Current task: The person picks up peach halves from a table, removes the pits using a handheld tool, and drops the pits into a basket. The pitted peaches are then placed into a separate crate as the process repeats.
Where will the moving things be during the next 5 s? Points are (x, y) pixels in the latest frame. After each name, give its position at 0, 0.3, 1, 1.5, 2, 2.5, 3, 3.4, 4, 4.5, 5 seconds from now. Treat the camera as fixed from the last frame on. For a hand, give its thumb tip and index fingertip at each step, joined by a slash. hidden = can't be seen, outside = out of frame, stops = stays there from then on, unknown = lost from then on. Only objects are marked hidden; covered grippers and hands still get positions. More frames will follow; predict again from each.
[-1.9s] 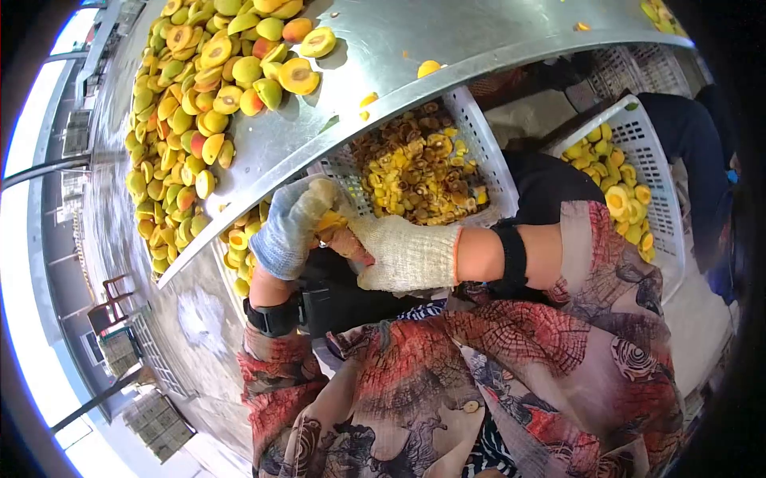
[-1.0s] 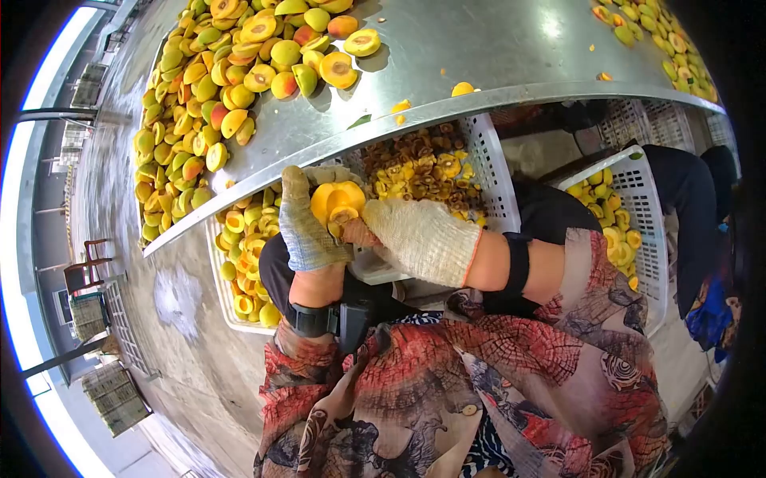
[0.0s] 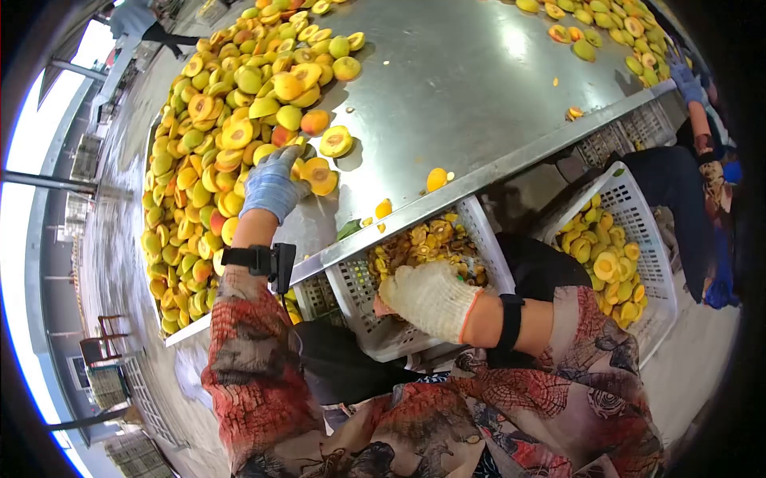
pitting tool with green handle: (383, 305) (381, 305) (364, 292) (382, 265) (362, 300) (361, 308) (362, 327) (366, 332) (371, 343) (377, 354) (392, 308)
yellow peach half: (318, 176) (327, 185) (331, 289) (364, 292) (330, 309) (335, 313) (341, 320) (345, 322) (360, 326) (352, 328) (267, 340)
left hand: (300, 183)/(301, 153) (321, 184)/(316, 165) (288, 276)/(315, 260) (330, 277)/(342, 263) (285, 297)/(308, 285) (293, 308)/(323, 286) (320, 319)/(334, 292) (315, 323)/(332, 302) (348, 311)/(365, 307) (323, 315)/(358, 309) (228, 336)/(252, 321)
right hand: (401, 305)/(395, 305) (400, 304)/(397, 298) (369, 307)/(366, 291) (361, 298)/(375, 270) (360, 324)/(366, 296) (352, 318)/(360, 309) (351, 338)/(356, 329) (371, 357)/(341, 329) (380, 373)/(375, 350) (375, 385)/(390, 385) (397, 312)/(398, 302)

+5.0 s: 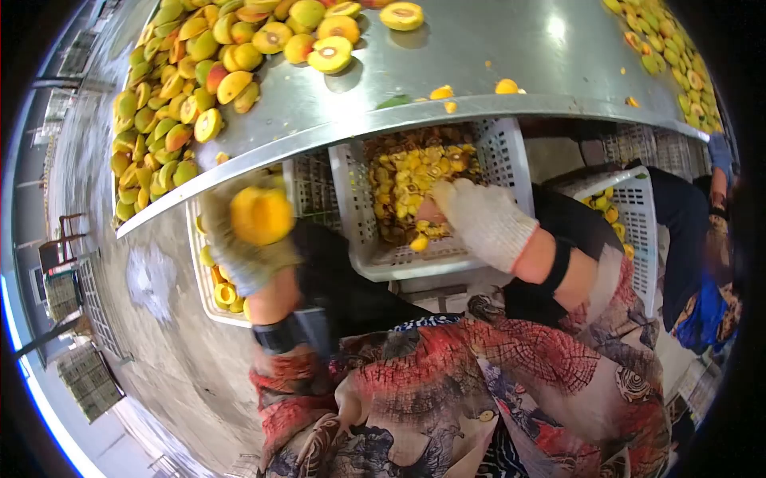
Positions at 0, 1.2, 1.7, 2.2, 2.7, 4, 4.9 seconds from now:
pitting tool with green handle: (431, 210) (430, 225) (426, 230) (409, 221) (372, 218) (379, 225) (526, 151)
left hand: (200, 203)/(242, 185) (245, 245)/(251, 235) (226, 204)/(233, 184) (211, 190)/(207, 180) (212, 177)/(205, 170) (256, 149)/(256, 141) (316, 163)/(318, 159)
right hand: (437, 216)/(439, 204) (432, 234)/(429, 222) (427, 242)/(423, 226) (410, 238)/(408, 216) (377, 241)/(369, 210) (380, 235)/(378, 218) (495, 183)/(503, 155)

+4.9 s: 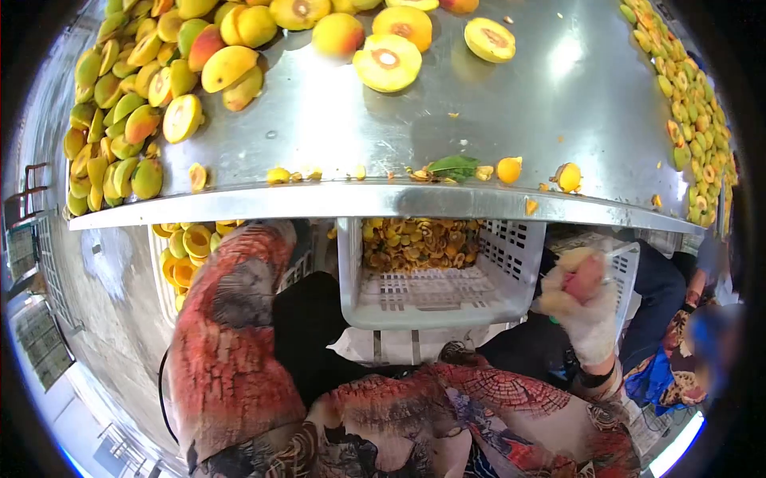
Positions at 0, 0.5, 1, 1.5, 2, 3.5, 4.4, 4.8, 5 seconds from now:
pitting tool with green handle: (583, 278) (613, 251) (601, 274) (606, 287) (592, 268) (441, 370) (434, 376) (435, 369) (433, 366)
left hand: (318, 186)/(319, 178) (287, 233)/(291, 221) (287, 233)/(291, 219) (276, 208)/(279, 194) (252, 192)/(256, 180) (246, 340)/(240, 331) (237, 334)/(234, 327) (221, 312)/(209, 299) (207, 254)/(190, 236)
right hand: (542, 298)/(559, 271) (590, 271)/(588, 242) (563, 298)/(574, 260) (572, 306)/(579, 280) (556, 291)/(564, 259) (412, 370)/(426, 348) (406, 380)/(421, 359) (405, 377)/(418, 355) (407, 371)/(418, 349)

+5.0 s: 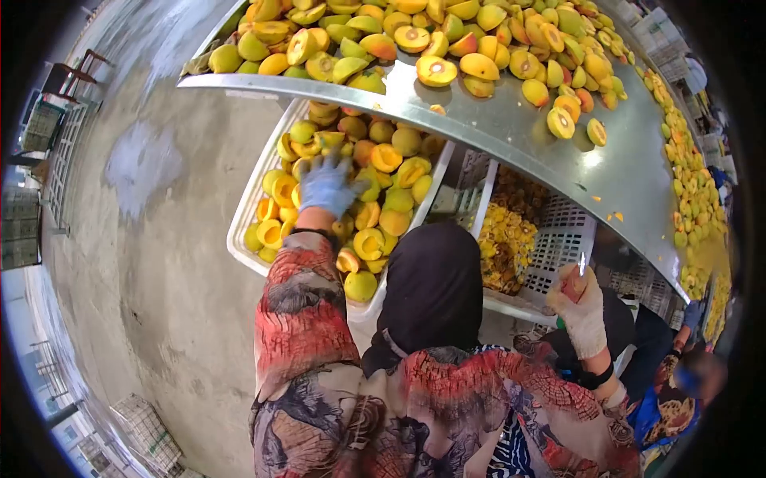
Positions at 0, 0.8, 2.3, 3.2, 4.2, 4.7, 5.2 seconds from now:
pitting tool with green handle: (574, 284) (570, 274) (572, 283) (572, 271) (578, 258) (605, 230) (632, 219)
left hand: (361, 184)/(347, 161) (269, 234)/(258, 221) (288, 215)/(278, 199) (306, 179)/(290, 158) (444, 158)/(434, 146) (432, 172)/(424, 153) (510, 81)/(491, 55)
right hand: (553, 294)/(564, 276) (545, 284)/(556, 266) (548, 295)/(559, 277) (549, 284)/(561, 268) (558, 271)/(567, 258) (590, 245)/(600, 221) (625, 232)/(621, 218)

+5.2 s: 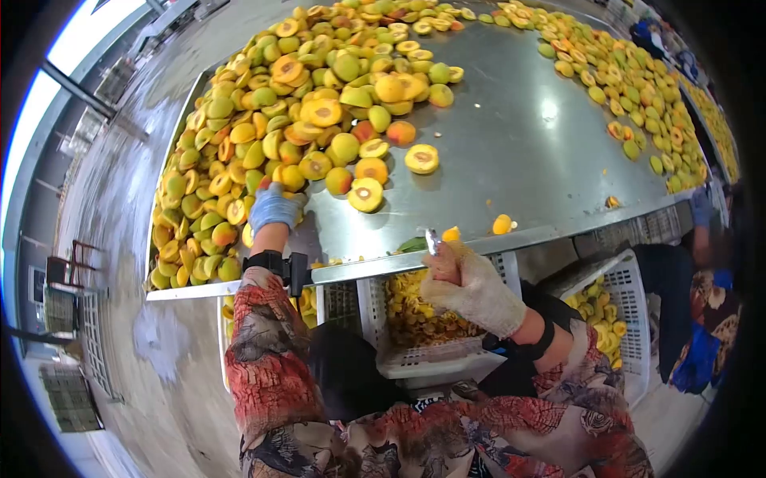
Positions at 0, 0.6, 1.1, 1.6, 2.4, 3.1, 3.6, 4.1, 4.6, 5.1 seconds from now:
pitting tool with green handle: (442, 259) (457, 297) (444, 298) (451, 309) (441, 316) (430, 331) (421, 332) (419, 322) (431, 336) (438, 315)
orange peach half: (288, 197) (364, 243) (419, 284) (429, 297) (427, 293) (425, 303) (423, 309) (404, 302) (416, 306) (376, 305)
left hand: (301, 200)/(280, 189) (339, 218)/(369, 220) (401, 261)/(425, 252) (419, 275)/(435, 264) (428, 278)/(437, 261) (454, 304)/(450, 303) (431, 293)/(430, 293) (400, 280)/(407, 273) (409, 287)/(419, 282) (371, 297)/(369, 286)
right hand: (423, 289)/(430, 266) (451, 321)/(456, 290) (448, 314)/(452, 296) (448, 317)/(447, 309) (436, 353)/(439, 329) (429, 365)/(432, 353) (416, 362)/(419, 348) (435, 322)/(441, 313) (427, 366)/(423, 357) (438, 344)/(442, 317)

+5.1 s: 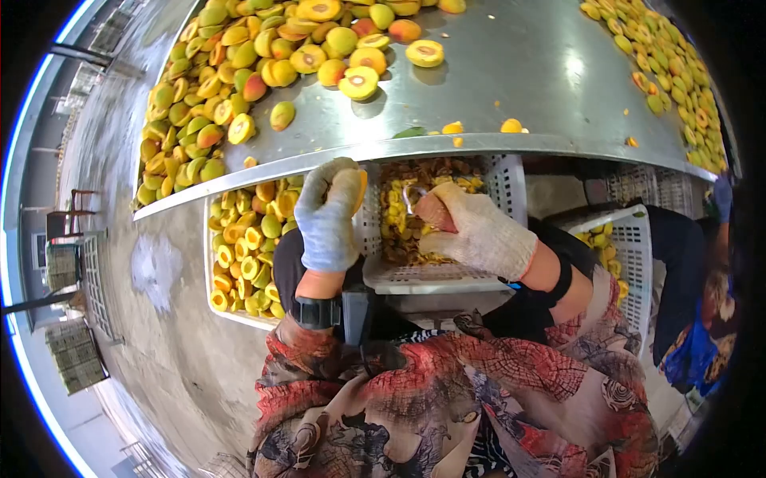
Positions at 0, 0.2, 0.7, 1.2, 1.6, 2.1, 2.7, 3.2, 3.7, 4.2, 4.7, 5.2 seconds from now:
pitting tool with green handle: (431, 209) (428, 204) (409, 207) (405, 187) (389, 194) (394, 205) (398, 235) (407, 239) (412, 226) (391, 226) (391, 187) (406, 193)
greenish-yellow peach half: (283, 115) (283, 115) (289, 109) (301, 122) (364, 167) (385, 190) (405, 203) (385, 187) hidden hidden hidden hidden
yellow peach half: (242, 129) (242, 129) (242, 129) (242, 129) (242, 129) (242, 129) (242, 129) (242, 129) (242, 129) (248, 133) (309, 128) (408, 174)
left hand: (350, 176)/(350, 165) (268, 205)/(250, 196) (294, 121)/(285, 97) (275, 115)/(297, 97) (334, 170)/(356, 137) (349, 156)/(378, 156) (390, 174)/(403, 177) (355, 149)/(382, 156) (213, 195)/(204, 189) (251, 136)/(236, 124) (305, 129)/(309, 102) (340, 145)/(387, 134)
right hand: (429, 244)/(436, 212) (429, 234)/(434, 199) (410, 232)/(419, 206) (395, 219)/(411, 198) (391, 220)/(400, 191) (406, 224)/(410, 202) (399, 263)/(391, 235) (415, 273)/(412, 255) (427, 239)/(431, 221) (404, 243)/(409, 219) (390, 224)/(394, 190) (413, 213)/(408, 189)

